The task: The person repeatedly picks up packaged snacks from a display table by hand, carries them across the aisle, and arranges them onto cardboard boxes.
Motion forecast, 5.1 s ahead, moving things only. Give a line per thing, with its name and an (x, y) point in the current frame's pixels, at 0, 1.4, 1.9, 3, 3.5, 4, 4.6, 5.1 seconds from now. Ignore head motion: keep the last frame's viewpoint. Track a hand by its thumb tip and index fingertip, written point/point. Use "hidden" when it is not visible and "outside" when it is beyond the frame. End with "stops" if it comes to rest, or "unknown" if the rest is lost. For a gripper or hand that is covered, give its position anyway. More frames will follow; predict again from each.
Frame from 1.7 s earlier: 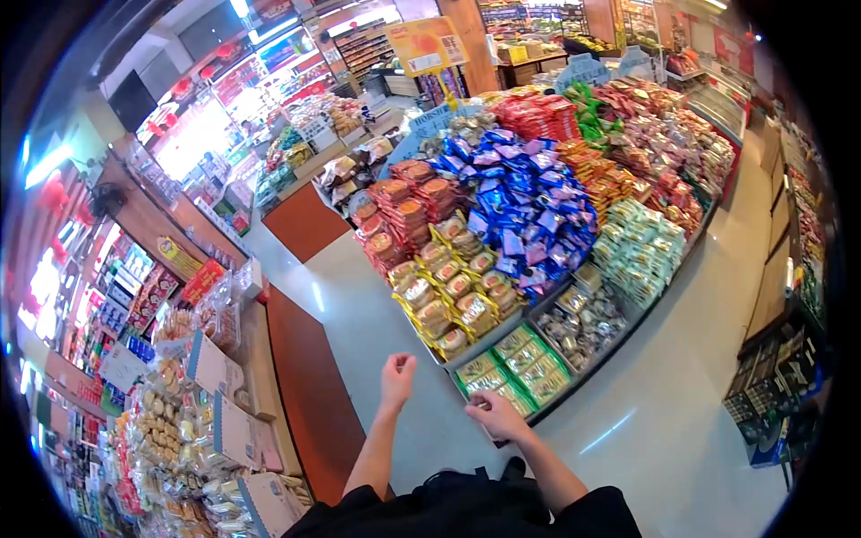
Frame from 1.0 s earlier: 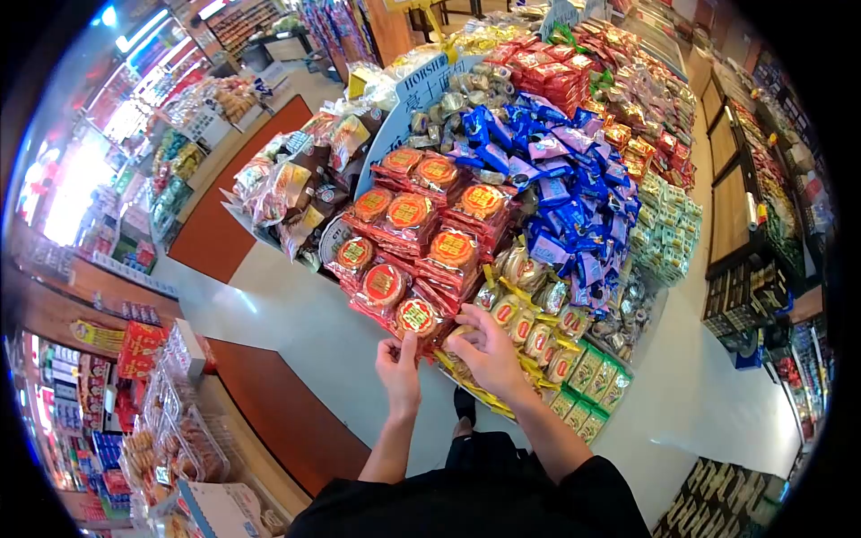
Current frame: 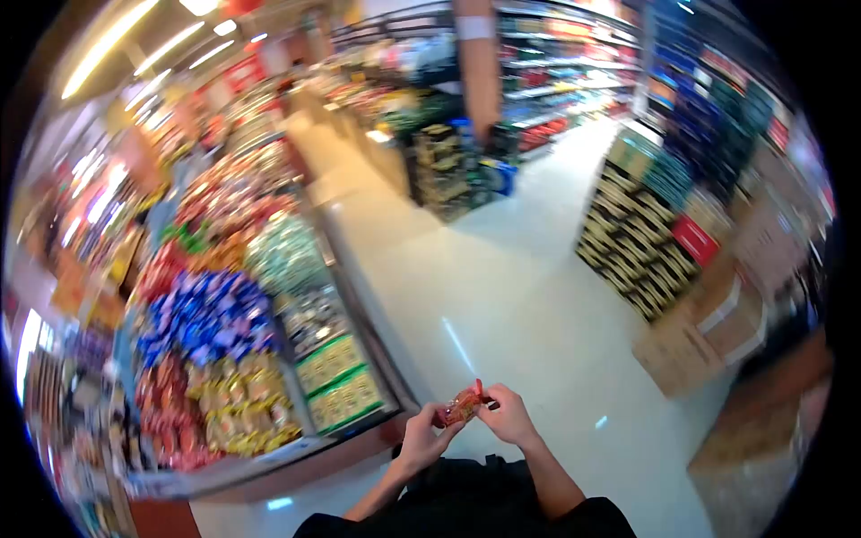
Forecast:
red round-cake snack packet: (461, 405) (742, 317) (748, 299) (754, 296) stops
red round-cake snack packet: hidden (755, 260) (753, 263) (748, 275) stops
left hand: (459, 423)/(447, 410) (743, 313)/(741, 305) (745, 286)/(748, 275) (747, 294)/(751, 284) (745, 278)/(748, 266) (669, 280)/(665, 268) (543, 392)/(532, 391) (388, 468)/(377, 467)
right hand: (474, 407)/(475, 394) (742, 325)/(743, 324) (753, 304)/(754, 305) (756, 299)/(761, 297) (756, 294)/(762, 289) (667, 268)/(663, 252) (539, 389)/(532, 395) (380, 465)/(374, 470)

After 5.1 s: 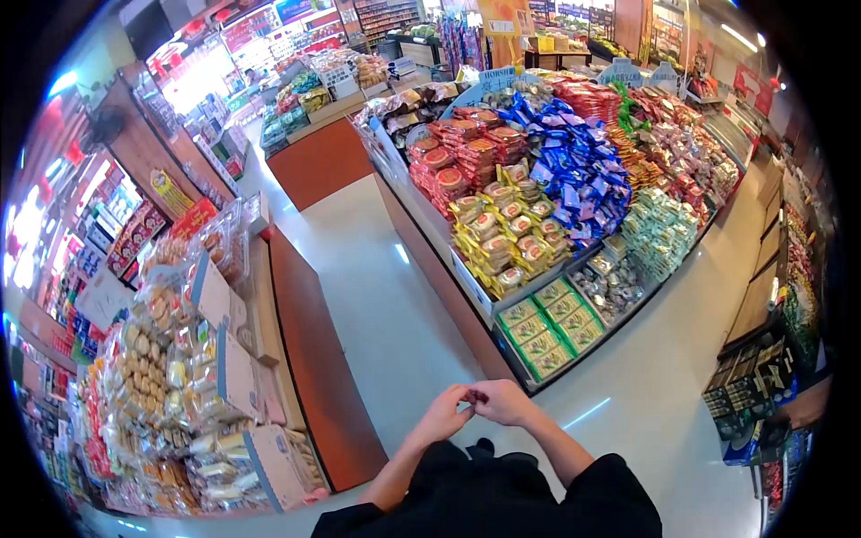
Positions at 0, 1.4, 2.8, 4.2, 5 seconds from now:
red round-cake snack packet: (449, 179) (484, 220) hidden hidden hidden
left hand: (475, 411)/(474, 400) (461, 241)/(459, 232) unknown
right hand: (478, 403)/(472, 396) (477, 253)/(493, 252) unknown

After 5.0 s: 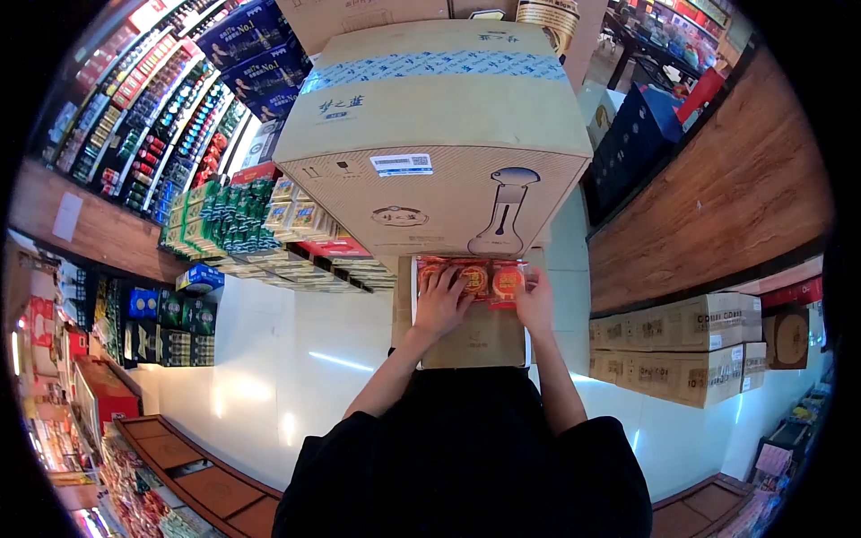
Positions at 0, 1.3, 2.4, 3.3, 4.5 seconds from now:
left hand: (470, 298)/(464, 278) (446, 299)/(425, 270) (439, 296)/(431, 273) (435, 306)/(427, 284) (329, 503)/(310, 497)
right hand: (520, 283)/(528, 270) (503, 301)/(527, 273) (499, 303)/(515, 272) (466, 301)/(465, 282) (404, 380)/(406, 358)

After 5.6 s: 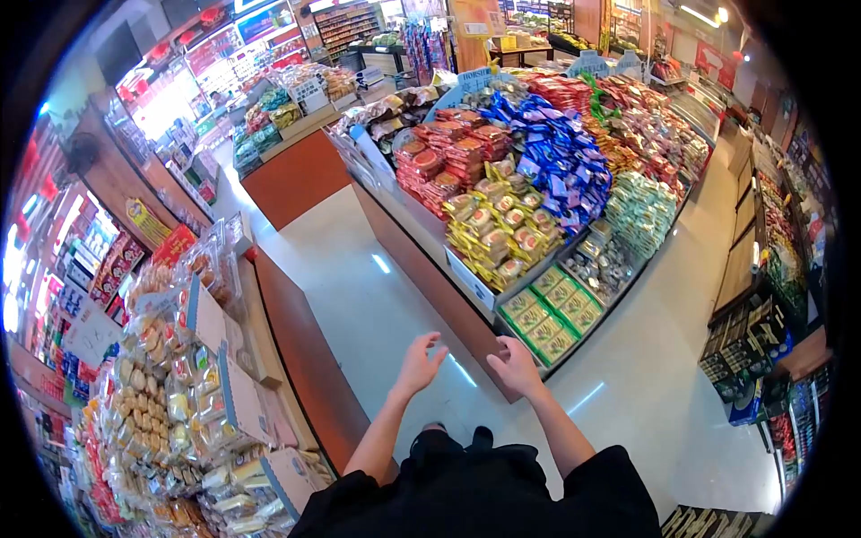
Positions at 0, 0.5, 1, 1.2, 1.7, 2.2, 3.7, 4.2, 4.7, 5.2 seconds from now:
red round-cake snack packet: (426, 161) (426, 161) (416, 176) (441, 241) (573, 469) outside hidden hidden hidden hidden
left hand: (445, 350)/(437, 336) (398, 172)/(397, 172) (407, 189)/(402, 187) (427, 254)/(429, 236) (552, 469)/(581, 454) outside unknown
right hand: (491, 358)/(500, 338) (416, 195)/(428, 188) (420, 187)/(426, 188) (450, 252)/(461, 249) (561, 488)/(576, 485) outside unknown

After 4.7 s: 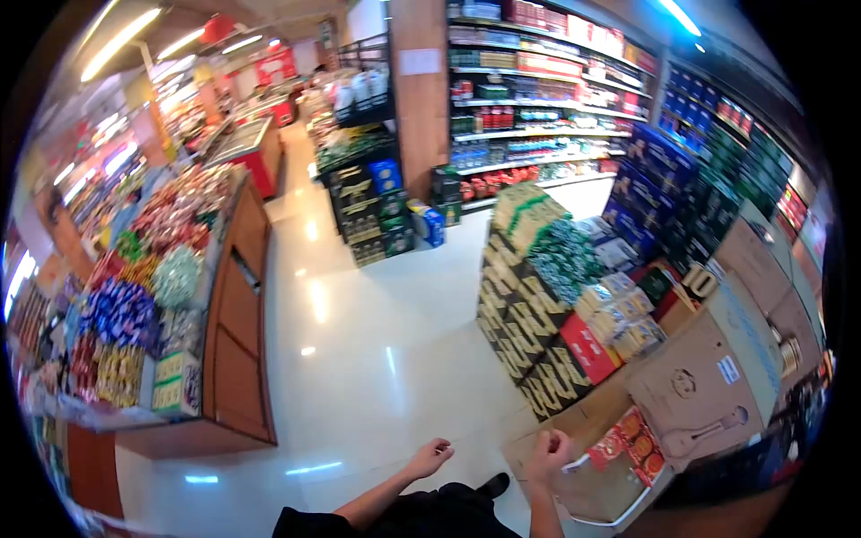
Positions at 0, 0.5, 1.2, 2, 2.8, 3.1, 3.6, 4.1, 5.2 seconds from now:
red round-cake snack packet: hidden hidden hidden (75, 377) (81, 383) (120, 406) (210, 481) (385, 505) (663, 456)
left hand: (452, 450)/(447, 444) (281, 474)/(283, 472) (137, 441)/(139, 442) (87, 387)/(86, 388) (101, 402)/(98, 400) (143, 417)/(144, 414) (232, 483)/(232, 477) (391, 496)/(398, 491) (615, 473)/(618, 458)
right hand: (544, 435)/(553, 431) (289, 470)/(290, 449) (151, 439)/(151, 425) (91, 389)/(95, 380) (106, 395)/(110, 395) (158, 419)/(165, 418) (254, 487)/(263, 484) (400, 518)/(412, 519) (624, 475)/(626, 475)

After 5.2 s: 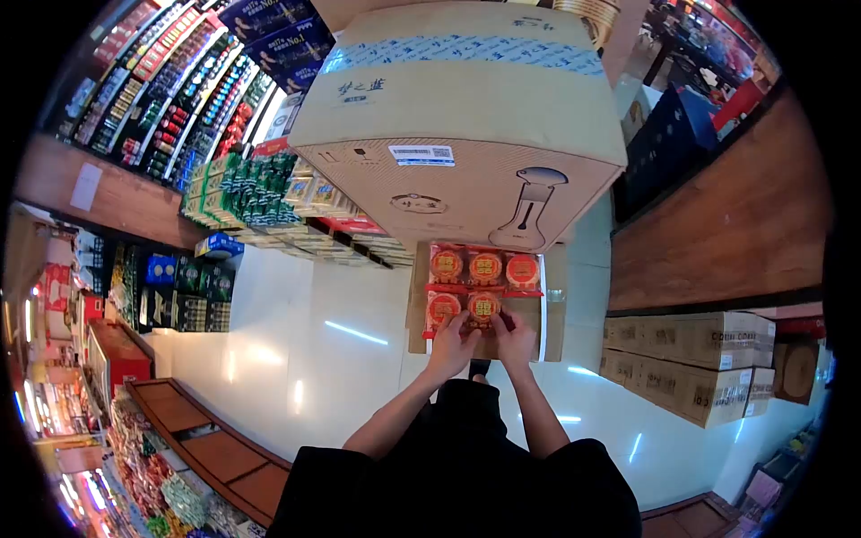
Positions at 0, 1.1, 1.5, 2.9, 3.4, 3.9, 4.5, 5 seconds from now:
left hand: (476, 332)/(466, 311) (299, 508)/(298, 501) outside outside outside outside outside outside/(376, 531)
right hand: (494, 317)/(501, 310) (294, 488)/(285, 478) outside outside outside outside outside outside

